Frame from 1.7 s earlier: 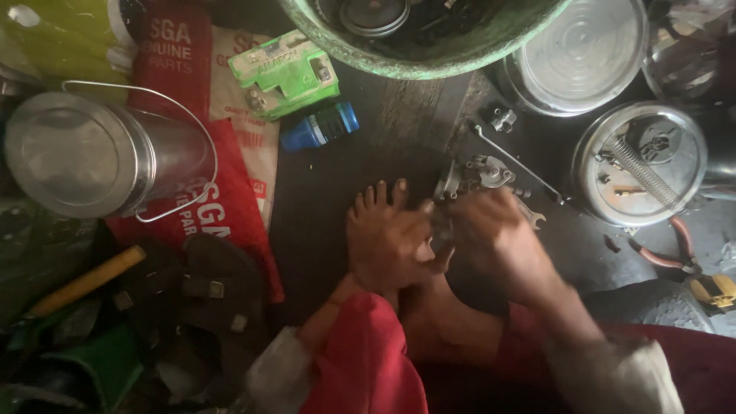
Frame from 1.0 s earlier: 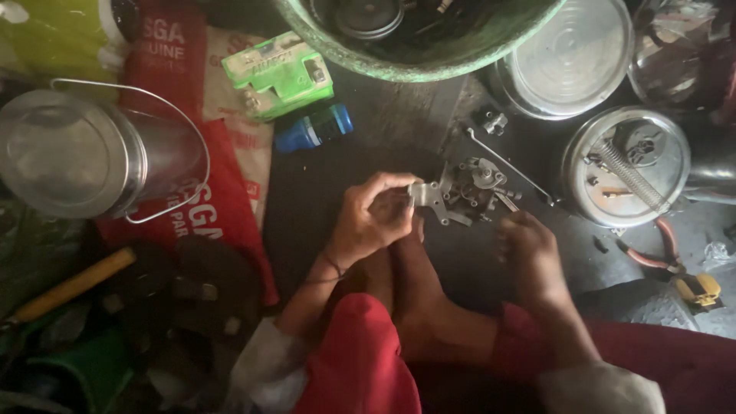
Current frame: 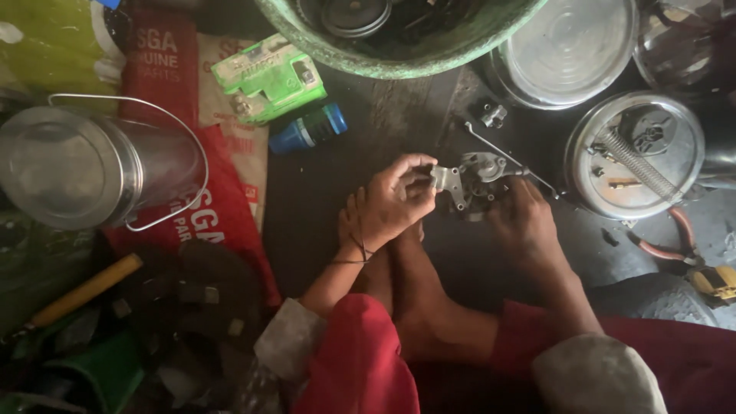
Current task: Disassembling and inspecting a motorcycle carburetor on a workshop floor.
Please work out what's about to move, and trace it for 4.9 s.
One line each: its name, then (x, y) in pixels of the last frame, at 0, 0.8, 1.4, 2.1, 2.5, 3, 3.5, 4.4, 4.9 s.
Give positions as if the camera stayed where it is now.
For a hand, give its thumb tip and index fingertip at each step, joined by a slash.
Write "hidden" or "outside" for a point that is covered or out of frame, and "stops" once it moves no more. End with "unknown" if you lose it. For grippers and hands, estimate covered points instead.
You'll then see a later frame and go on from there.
right hand: (496, 206)/(502, 185) (524, 221)/(517, 206) (601, 183)/(591, 188) (639, 186)/(636, 168) (642, 166)/(643, 159) (641, 190)/(641, 175) (495, 244)/(503, 232) (474, 259)/(474, 251) (467, 287)/(467, 283)

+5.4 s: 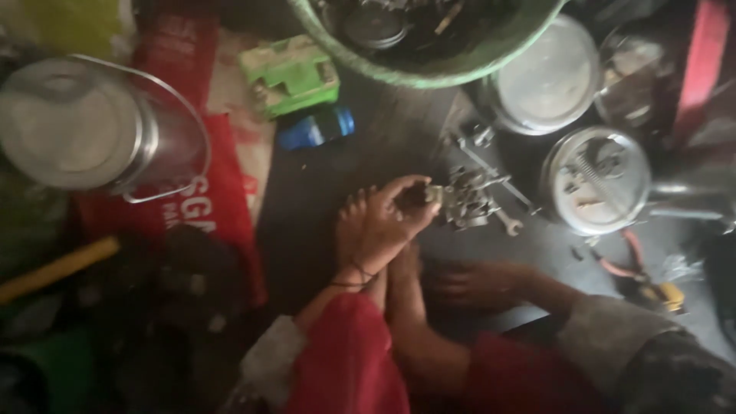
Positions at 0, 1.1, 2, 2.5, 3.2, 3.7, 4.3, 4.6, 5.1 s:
small metal bracket plate: (438, 197) (437, 196) (435, 199) (436, 197) (431, 199) stops
metal carburetor body: (468, 199) (468, 199) (468, 199) (460, 197) stops
left hand: (433, 212)/(421, 184) (431, 213)/(412, 181) (432, 210)/(428, 183) (431, 208)/(429, 180) (427, 210)/(427, 181) (423, 214)/(414, 185) stops
right hand: (464, 309)/(441, 299) (434, 283)/(418, 258) (478, 233)/(477, 216) (464, 236)/(466, 206) (455, 238)/(446, 216) (450, 243)/(440, 221) (443, 241)/(432, 219) (456, 244)/(425, 217) (456, 243)/(429, 216)

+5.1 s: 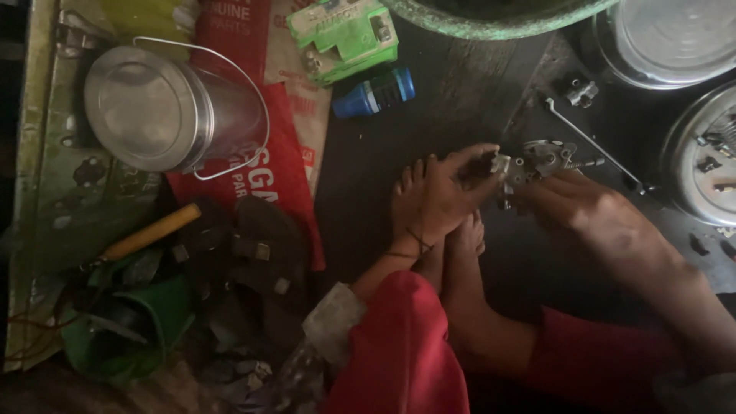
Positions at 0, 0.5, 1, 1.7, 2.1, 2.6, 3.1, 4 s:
metal carburetor body: (544, 162) (545, 162) (543, 161) (598, 175) (606, 182) (614, 187) (605, 183) (616, 183)
left hand: (498, 184)/(491, 153) (500, 177)/(500, 148) (501, 177)/(499, 146) (504, 180)/(507, 153) (518, 178)/(518, 164) (507, 179)/(509, 156) (503, 177)/(504, 155) (503, 176)/(501, 155)
right hand: (542, 217)/(508, 186) (533, 213)/(505, 187) (537, 217)/(503, 186) (494, 210)/(492, 185) (503, 203)/(508, 181) (511, 209)/(510, 182) (505, 208)/(504, 184) (512, 221)/(518, 185)

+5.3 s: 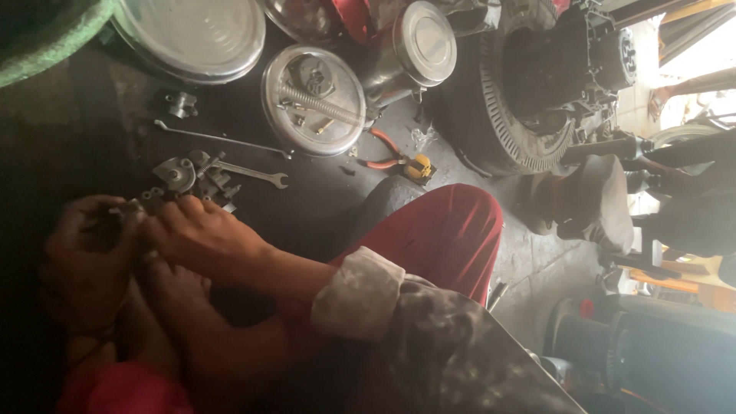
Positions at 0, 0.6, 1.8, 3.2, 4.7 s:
metal carburetor body: (187, 183) (144, 179) stops
left hand: (142, 215)/(119, 204) (111, 217)/(91, 184) (130, 222)/(105, 187) (131, 215)/(105, 179) (132, 220)/(105, 180)
right hand: (163, 245)/(153, 219) (158, 220)/(148, 207) (186, 233)/(139, 218) (192, 242)/(137, 216) (157, 230)/(134, 194)

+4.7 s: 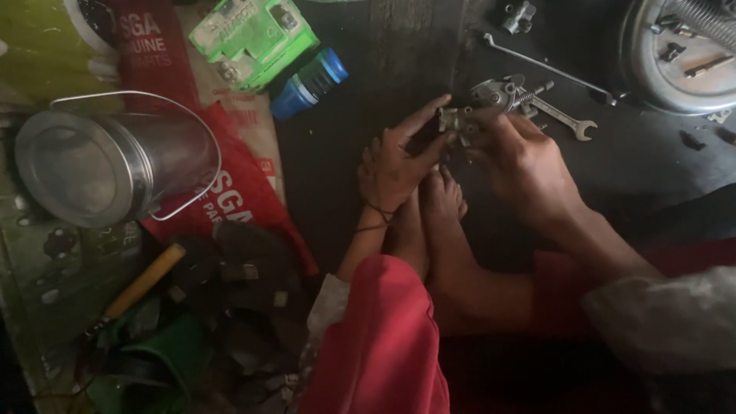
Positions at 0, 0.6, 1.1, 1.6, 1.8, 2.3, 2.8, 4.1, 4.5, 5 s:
small metal bracket plate: (455, 122) (447, 132) (438, 142) (441, 140) stops
metal carburetor body: (499, 103) (455, 150) stops
left hand: (452, 140)/(447, 99) (443, 143)/(437, 103) (435, 153)/(426, 115) (438, 154)/(430, 113) (440, 154)/(431, 115) (441, 155)/(428, 119) (442, 153)/(428, 120) (438, 155)/(429, 120) (437, 153)/(426, 120) (441, 149)/(428, 117)
right hand: (472, 154)/(471, 116) (698, 37)/(697, 30) unknown

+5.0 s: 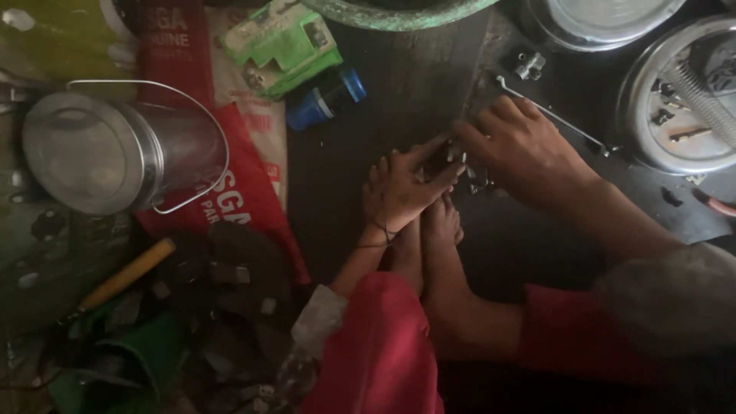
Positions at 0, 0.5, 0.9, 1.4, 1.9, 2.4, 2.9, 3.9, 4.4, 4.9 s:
small metal bracket plate: (462, 158) (457, 152) (458, 149) (453, 152) (472, 158) (480, 176) (471, 170) (489, 144) (480, 154) (481, 152)
metal carburetor body: (490, 179) hidden hidden hidden (507, 159) (516, 160) (504, 157) (535, 134) (525, 141) (527, 139)
left hand: (463, 169)/(450, 138) (448, 163)/(430, 114) (444, 161)/(436, 109) (419, 141)/(434, 116) (473, 161)/(462, 140) (478, 158)/(476, 147) (470, 155)/(463, 143) (496, 146)/(491, 127) (487, 147)/(487, 137) (494, 148)/(486, 134)
right hand: (471, 158)/(454, 126) (476, 165)/(451, 120) (476, 163)/(462, 120) (485, 158)/(475, 121) (608, 207)/(613, 181) (557, 206)/(567, 178) (544, 202)/(547, 175) (499, 203)/(494, 159) (491, 185)/(494, 156) (501, 186)/(496, 157)

